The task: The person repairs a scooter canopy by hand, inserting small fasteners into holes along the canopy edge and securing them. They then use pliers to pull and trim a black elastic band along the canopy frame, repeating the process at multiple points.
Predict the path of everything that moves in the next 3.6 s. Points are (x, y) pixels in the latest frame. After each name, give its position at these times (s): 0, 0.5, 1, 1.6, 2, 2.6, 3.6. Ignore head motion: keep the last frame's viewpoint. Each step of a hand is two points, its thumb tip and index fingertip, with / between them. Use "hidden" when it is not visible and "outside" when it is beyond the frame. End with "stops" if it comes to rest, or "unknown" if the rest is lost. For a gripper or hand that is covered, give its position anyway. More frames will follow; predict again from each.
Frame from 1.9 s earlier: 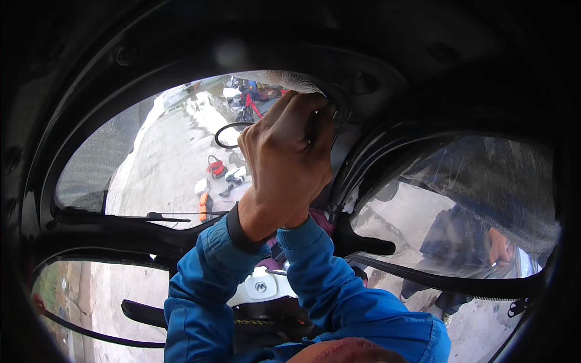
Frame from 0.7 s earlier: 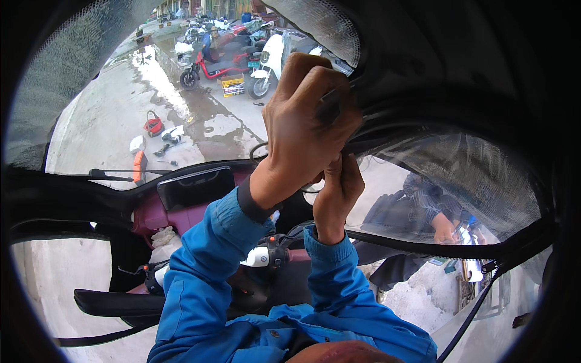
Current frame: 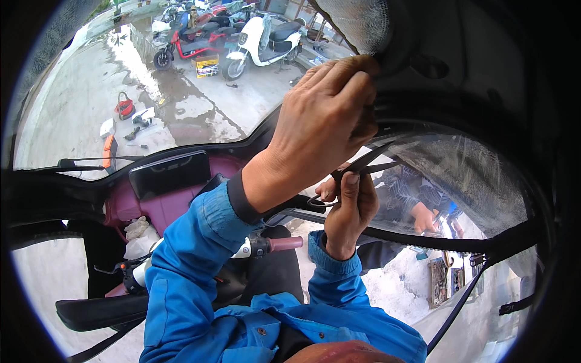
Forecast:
large metal scissors: (341, 174) (341, 180) (345, 190) (346, 191) (346, 189) (324, 232) (304, 227)
small gray strip piece: hidden hidden hidden hidden hidden (315, 162) (287, 208)
left hand: (362, 114)/(365, 100) (359, 95)/(361, 79) (352, 77)/(350, 62) (357, 81)/(362, 66) (362, 85)/(367, 73) (295, 158)/(304, 149) (275, 214)/(280, 208)
right hand: (352, 172)/(336, 169) (355, 178)/(336, 177) (358, 187)/(341, 187) (357, 188)/(342, 188) (358, 185)/(342, 189) (327, 211)/(338, 218) (290, 213)/(288, 208)

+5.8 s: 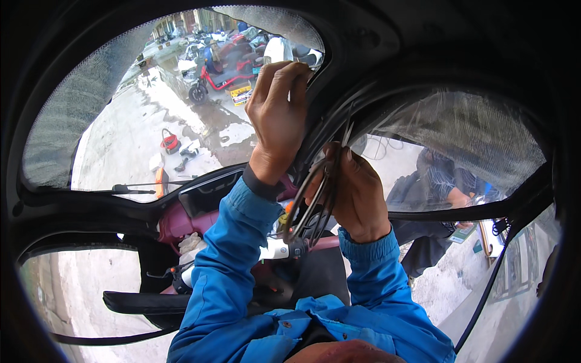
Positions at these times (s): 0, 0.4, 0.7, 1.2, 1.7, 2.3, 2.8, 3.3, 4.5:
large metal scissors: (327, 177) (330, 185) (324, 178) (323, 179) (321, 172) (324, 175) (319, 174) (324, 182) (302, 124)
small gray strip piece: (310, 71) (315, 61) (318, 62) hidden hidden hidden hidden hidden hidden
left hand: (305, 74)/(303, 67) (311, 67)/(307, 59) (311, 74)/(313, 63) (310, 77)/(318, 67) (313, 71)/(323, 67) (317, 70)/(321, 63) (314, 78)/(325, 67) (316, 95)/(328, 63) (302, 111)/(305, 74)
right hand: (353, 146)/(318, 148) (353, 162)/(327, 154) (341, 167)/(318, 161) (339, 161)/(320, 163) (338, 153)/(316, 156) (338, 159)/(319, 157) (336, 156)/(318, 158) (351, 153)/(327, 156) (329, 106)/(298, 115)

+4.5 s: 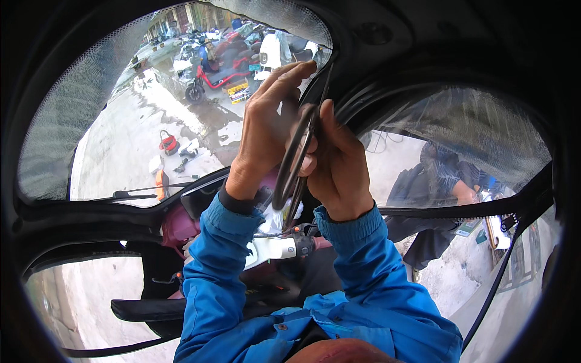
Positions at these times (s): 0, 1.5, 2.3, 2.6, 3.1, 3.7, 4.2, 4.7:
large metal scissors: (310, 123) (292, 70) (292, 88) (294, 94) (290, 90) (291, 72) (310, 151) (334, 206)
left hand: (308, 109)/(311, 70) (306, 152)/(303, 125) (310, 155)/(312, 132) (317, 151)/(314, 126) (315, 152)/(311, 123) (303, 155)/(297, 120) (328, 99)/(321, 65) (325, 78)/(326, 66)
right hand: (338, 103)/(306, 113) (329, 79)/(308, 62) (332, 88)/(299, 92) (327, 97)/(295, 90) (324, 94)/(288, 82) (332, 90)/(303, 69) (343, 130)/(311, 141) (356, 181)/(333, 189)

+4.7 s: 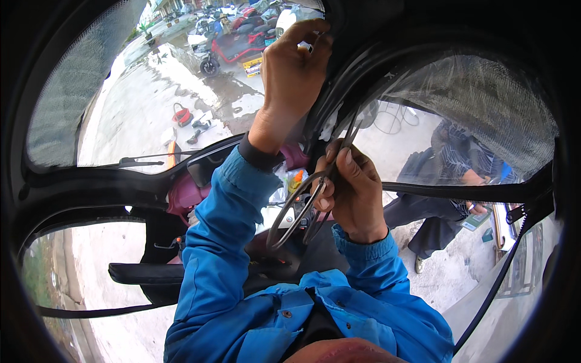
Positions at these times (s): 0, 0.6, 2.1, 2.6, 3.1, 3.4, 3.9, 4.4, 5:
large metal scissors: (326, 172) (338, 194) (331, 189) (343, 207) (332, 222) (327, 231) (321, 250) (325, 260) (308, 275)
small gray strip piece: hidden hidden hidden hidden (309, 65) (275, 101) (266, 206) (263, 263) (278, 276)
left hand: (324, 43)/(325, 32) (321, 35)/(320, 28) (340, 69)/(331, 54) (321, 77)/(315, 61) (302, 88)/(298, 72) (270, 102)/(269, 88) (231, 171)/(225, 154) (261, 264)/(260, 258) (278, 280)/(278, 275)
right hand: (350, 147)/(327, 155) (349, 177)/(335, 183) (338, 178)/(332, 181) (348, 196)/(345, 199) (329, 217)/(331, 216) (323, 229)/(325, 226) (316, 251)/(316, 248) (322, 261)/(319, 257) (304, 279)/(302, 274)

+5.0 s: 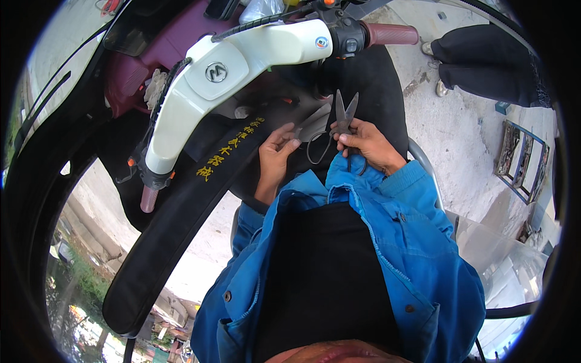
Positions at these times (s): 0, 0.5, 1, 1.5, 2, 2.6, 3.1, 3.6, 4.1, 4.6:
large metal scissors: (341, 129) (333, 135) (351, 120) (343, 132) (330, 138) (333, 157) (330, 162) (331, 165) (333, 170) (326, 167)
small gray strip piece: (296, 133) (291, 129) (286, 130) (279, 141) (267, 135) (277, 131) (284, 143) (282, 140) (286, 149) (288, 157)
left hand: (297, 141)/(294, 131) (291, 132)/(288, 125) (287, 137)/(280, 121) (269, 135)/(271, 128) (260, 133)/(262, 130) (263, 146)/(263, 143) (278, 154)/(282, 155) (281, 146)/(282, 141) (287, 170)/(285, 170) (282, 171)/(281, 170)
right hand: (339, 137)/(332, 127) (333, 141)/(325, 129) (352, 112)/(333, 107) (345, 120)/(326, 130) (338, 127)/(321, 133) (335, 168)/(319, 160) (336, 177)/(320, 165) (337, 186)/(319, 168) (345, 182)/(318, 172) (326, 199)/(320, 165)

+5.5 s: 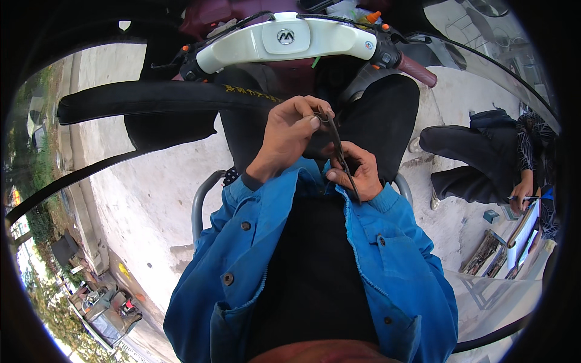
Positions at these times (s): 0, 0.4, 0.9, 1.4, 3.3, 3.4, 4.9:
large metal scissors: (340, 152) (344, 143) (344, 143) (343, 148) hidden hidden (403, 146)
small gray strip piece: (322, 117) (322, 108) (328, 109) (324, 117) (305, 96) (306, 95) (327, 46)
left hand: (316, 120)/(309, 123) (323, 112)/(315, 113) (326, 114)/(323, 106) (324, 119)/(321, 114) (303, 98)/(302, 96) (303, 98)/(302, 96) (312, 40)/(319, 37)
right hand: (325, 176)/(323, 150) (335, 170)/(326, 148) (350, 167)/(328, 147) (361, 165)/(330, 154) (315, 120)/(325, 110) (320, 124)/(328, 114) (406, 174)/(407, 131)

